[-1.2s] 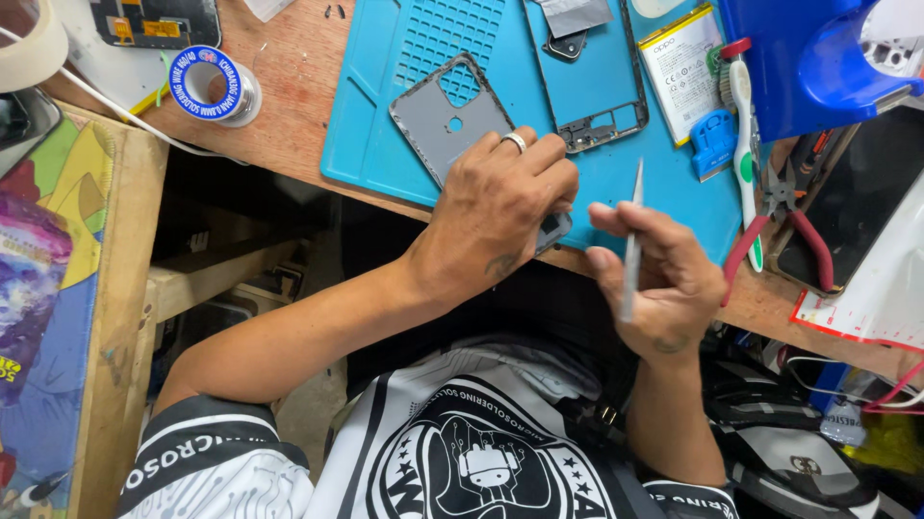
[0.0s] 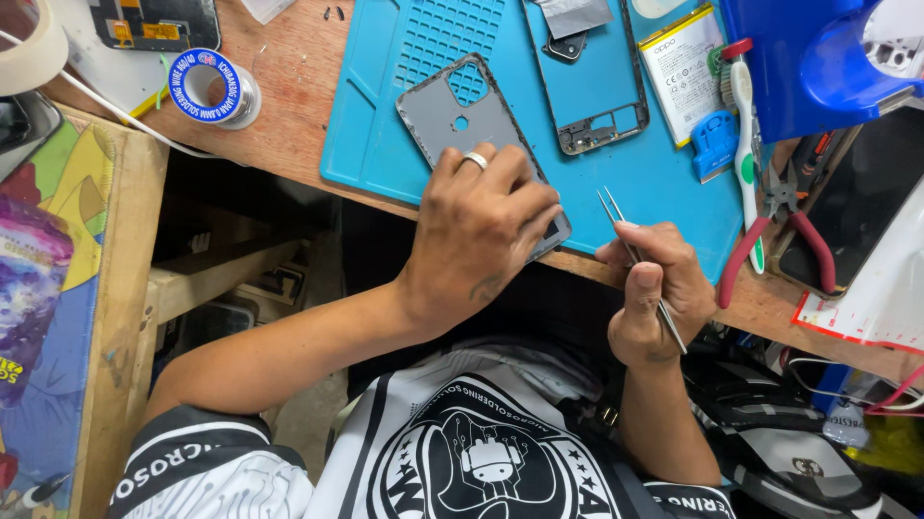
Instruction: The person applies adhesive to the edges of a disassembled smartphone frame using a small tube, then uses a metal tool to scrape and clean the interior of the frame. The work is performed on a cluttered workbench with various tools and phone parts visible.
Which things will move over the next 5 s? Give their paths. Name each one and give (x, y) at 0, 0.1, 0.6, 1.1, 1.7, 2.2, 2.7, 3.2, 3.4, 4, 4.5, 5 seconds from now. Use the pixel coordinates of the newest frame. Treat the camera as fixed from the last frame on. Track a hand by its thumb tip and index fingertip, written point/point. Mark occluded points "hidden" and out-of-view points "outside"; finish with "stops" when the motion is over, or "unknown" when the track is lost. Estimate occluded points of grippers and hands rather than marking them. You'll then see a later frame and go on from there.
metal tweezers: (642, 271) (640, 269) (632, 269) (610, 288) (605, 290) (604, 289) (613, 277) (609, 284) (603, 278) (607, 265) (610, 281) (617, 270)
grey phone back cover: (481, 150) (481, 150) (486, 157) (491, 161) (491, 163) (495, 166) (495, 165) (498, 166) stops
left hand: (556, 216)/(543, 211) (554, 218)/(540, 213) (567, 299)/(562, 238) (519, 270)/(548, 248) (523, 274)/(552, 252) (530, 278)/(553, 257) (526, 275)/(552, 254) (530, 279)/(554, 256) (530, 277)/(553, 256) (532, 278)/(554, 254) (534, 278)/(556, 257) (538, 276)/(562, 251)
right hand: (643, 269)/(626, 229) (634, 262)/(625, 226) (615, 251)/(635, 231) (587, 257)/(609, 256) (583, 259)/(607, 272) (582, 253)/(606, 273) (589, 250)/(612, 262) (586, 249)/(610, 267) (583, 243)/(610, 266) (584, 235)/(609, 252) (586, 245)/(609, 265) (596, 241)/(618, 260)

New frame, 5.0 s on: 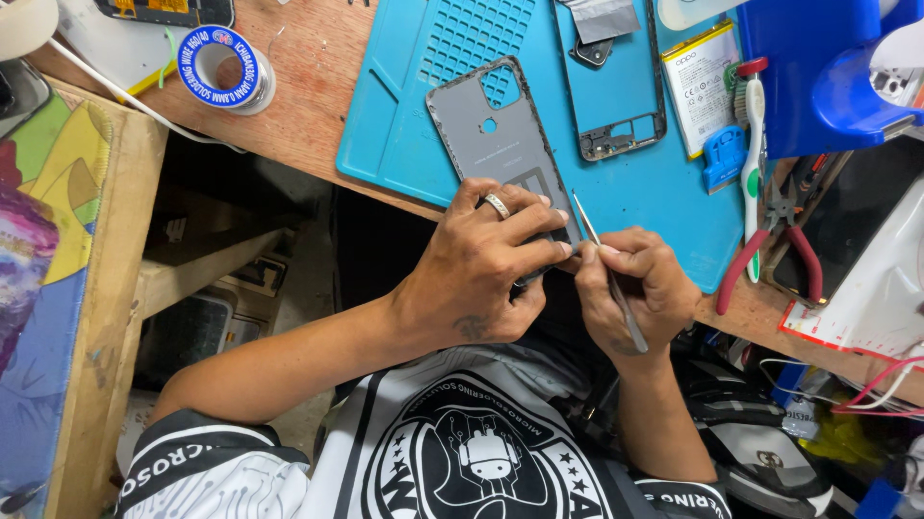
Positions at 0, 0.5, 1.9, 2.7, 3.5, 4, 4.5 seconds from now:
metal tweezers: (609, 272) (656, 337) (613, 267) (604, 255) (606, 264) (601, 269) (604, 257)
left hand: (533, 276)/(559, 252) (574, 319)/(541, 304) (540, 288)/(541, 238) (536, 281)/(540, 230) (536, 281)/(542, 225) (542, 285)/(548, 231) (543, 282)/(552, 230)
right hand: (589, 243)/(611, 263) (634, 329)/(655, 324) (581, 234)/(614, 252) (569, 228)/(598, 238) (574, 229)/(605, 248) (576, 227)/(604, 255) (579, 215)/(610, 247)

